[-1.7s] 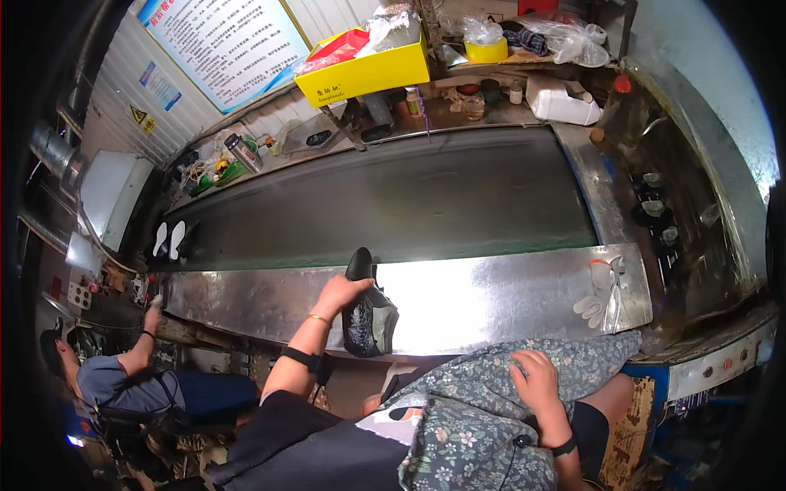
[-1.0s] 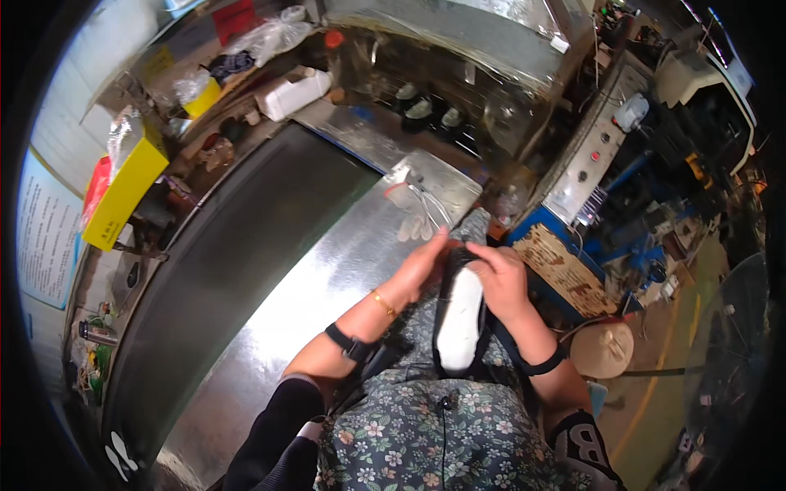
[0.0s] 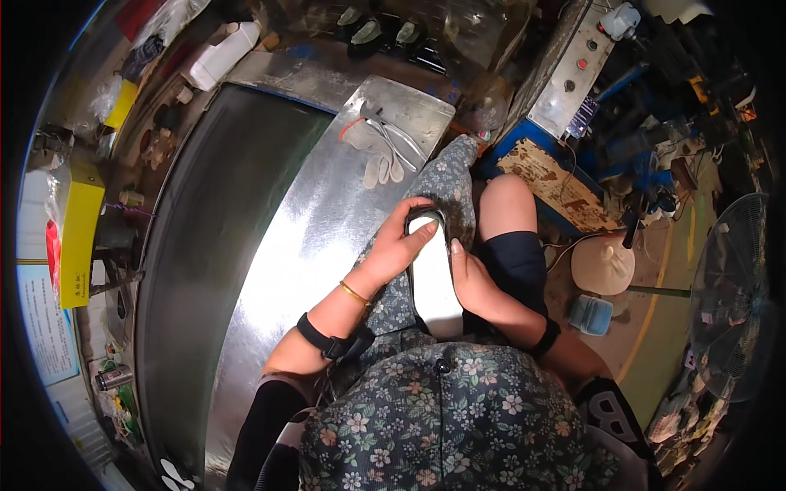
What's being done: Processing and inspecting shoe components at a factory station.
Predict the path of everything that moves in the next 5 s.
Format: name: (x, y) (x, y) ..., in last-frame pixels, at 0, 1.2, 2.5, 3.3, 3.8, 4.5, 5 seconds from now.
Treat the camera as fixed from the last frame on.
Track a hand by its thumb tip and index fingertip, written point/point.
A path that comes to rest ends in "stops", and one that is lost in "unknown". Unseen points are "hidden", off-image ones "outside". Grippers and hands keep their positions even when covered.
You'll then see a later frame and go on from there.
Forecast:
black loafer on a last, white bottom: (434, 273) (414, 269) (682, 126) (691, 126) (697, 106) (708, 117) (734, 148)
black loafer on a last, white bottom: hidden (227, 422) (227, 422) (227, 422) (227, 422) (236, 355) (443, 264)
left hand: (435, 226)/(432, 205) (379, 225)/(390, 235) (423, 283)/(428, 253) (430, 276)/(430, 250) (307, 290)/(289, 277) (228, 309)/(206, 297) (407, 216)/(415, 197)
right hand: (449, 241)/(442, 250) (434, 242)/(442, 215) (674, 167)/(694, 140) (675, 143)/(690, 125) (690, 115)/(696, 100) (534, 160)/(530, 144) (448, 190)/(448, 171)

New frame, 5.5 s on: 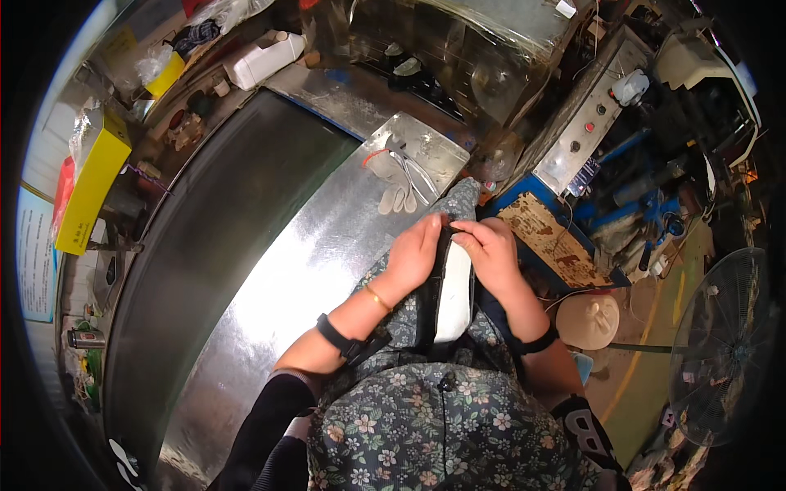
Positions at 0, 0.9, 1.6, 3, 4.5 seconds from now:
black loafer on a last, white bottom: (709, 182) (709, 182) (709, 182) (694, 195) (400, 86)
black loafer on a last, white bottom: (452, 285) (438, 286) (416, 284) (313, 234) (366, 211)
left hand: (443, 229)/(442, 218) (442, 241)/(438, 226) (407, 235)/(395, 244) (379, 303)/(372, 277) (353, 218)/(349, 211)
right hand: (460, 242)/(462, 226) (448, 268)/(457, 269) (428, 280)/(442, 270) (678, 210)/(697, 195) (393, 254)/(397, 203)

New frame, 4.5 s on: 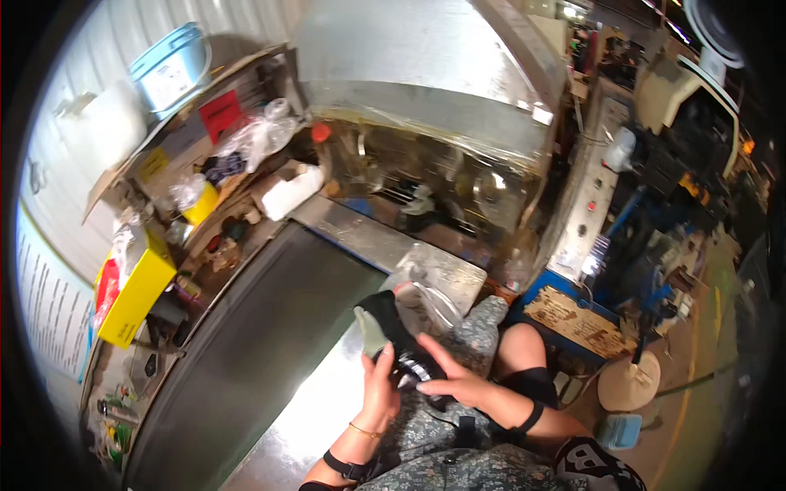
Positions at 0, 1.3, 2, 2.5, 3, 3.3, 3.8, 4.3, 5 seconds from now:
black loafer on a last, white bottom: (398, 342) (693, 230) hidden hidden (701, 209) (701, 209) (696, 198) (694, 200) (699, 224)
left hand: (387, 349)/(383, 341) (440, 411)/(440, 396) (310, 447)/(295, 440) (418, 396)/(416, 377) (458, 400)/(463, 382) stops
right hand: (424, 376)/(424, 332) (673, 253)/(687, 233) unknown

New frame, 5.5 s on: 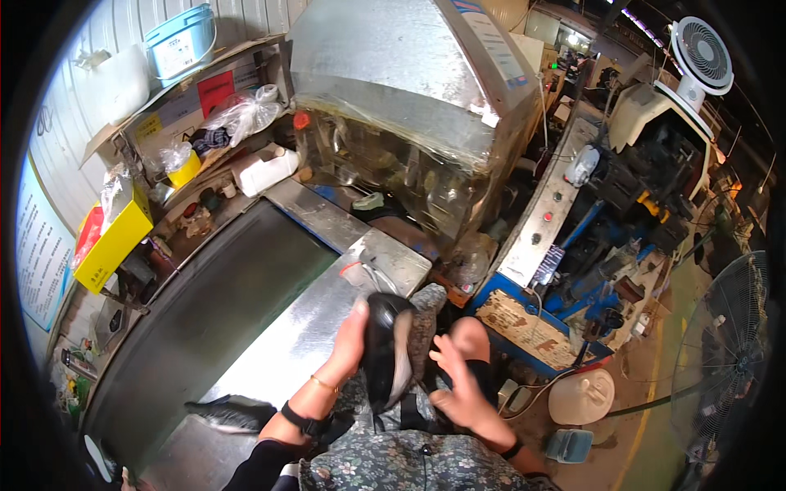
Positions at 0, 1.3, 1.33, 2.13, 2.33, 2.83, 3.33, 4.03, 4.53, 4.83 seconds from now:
black loafer on a last, white bottom: (388, 350) (381, 202) stops
black loafer on a last, white bottom: (233, 414) (338, 346) (348, 344) (366, 369) (361, 363) (372, 362) (388, 357) (371, 356) (383, 364) (369, 362)
left hand: (363, 300)/(381, 309) (352, 386)/(332, 351) (356, 385)/(344, 349) (399, 327)/(411, 335) (396, 321)/(409, 330) (386, 345)/(386, 321) (400, 341)/(405, 328) (385, 332)/(372, 329) (385, 359)/(377, 341) (366, 314)/(387, 319)
right hand: (426, 403)/(447, 340) (367, 325)/(377, 292) (380, 322)/(389, 294) (402, 356)/(405, 340) (405, 354)/(409, 337) (421, 363)/(410, 368) (411, 368)/(424, 356) (394, 357)/(411, 341) (417, 366)/(412, 356) (427, 341)/(418, 355)

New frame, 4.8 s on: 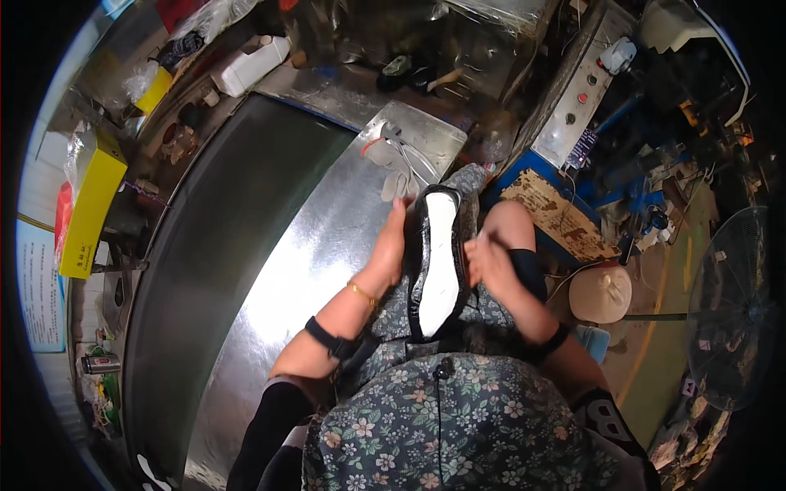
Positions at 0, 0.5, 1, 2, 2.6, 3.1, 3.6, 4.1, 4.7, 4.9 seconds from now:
black loafer on a last, white bottom: (438, 261) (437, 263) (553, 199) (738, 146) (696, 127) (706, 125) (720, 124) (720, 124) (733, 124) (725, 127)
left hand: (401, 199)/(423, 203) (419, 191)/(429, 201) (402, 229)/(408, 219) (424, 271)/(425, 264) (533, 370)/(569, 245) outside (292, 487)/(569, 324) unknown
right hand: (476, 226)/(462, 242) (445, 182)/(445, 179) (525, 263)/(517, 220) (669, 168)/(684, 153) (679, 146)/(690, 132) (688, 133)/(700, 124) (494, 218)/(494, 200) (485, 221)/(488, 205) (686, 122)/(696, 121) (687, 130)/(705, 130)

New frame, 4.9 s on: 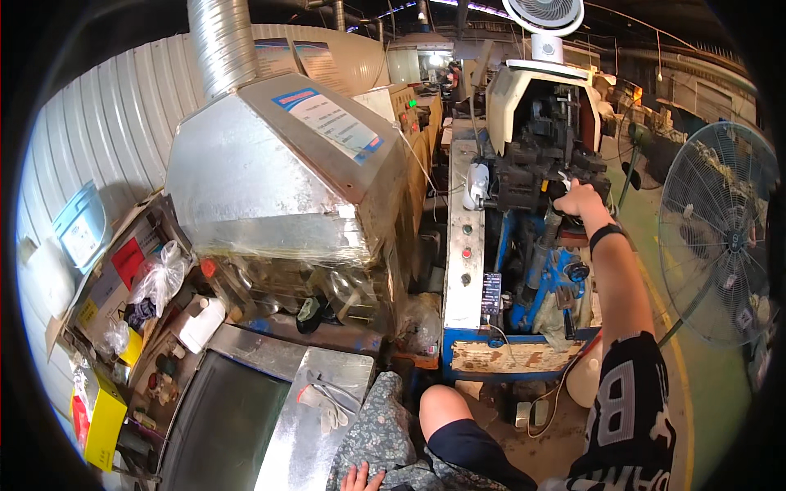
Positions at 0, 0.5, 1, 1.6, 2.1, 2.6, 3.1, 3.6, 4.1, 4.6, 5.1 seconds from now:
black loafer on a last, white bottom: (566, 191) (566, 202) (567, 234) outside (280, 380) (242, 328) hidden hidden hidden hidden hidden
grey work glove with red cuff: (324, 406) (324, 406) (324, 406) (324, 406) (324, 406) (324, 406) (324, 406) (324, 406) (309, 431) hidden hidden
left hand: outside/(378, 474) outside/(379, 474) (387, 484)/(377, 466) (369, 473)/(367, 459) outside outside outside (318, 445)/(286, 438) (332, 426)/(313, 411) unknown
right hand: (558, 207)/(578, 182) (560, 218)/(576, 194) (564, 268)/(581, 234) (403, 477)/(384, 456) (318, 366)/(314, 365) (343, 479)/(338, 474) (359, 483)/(351, 479) (362, 484)/(353, 481) (363, 484)/(354, 481) (360, 474)/(352, 474) (357, 477)/(350, 474)

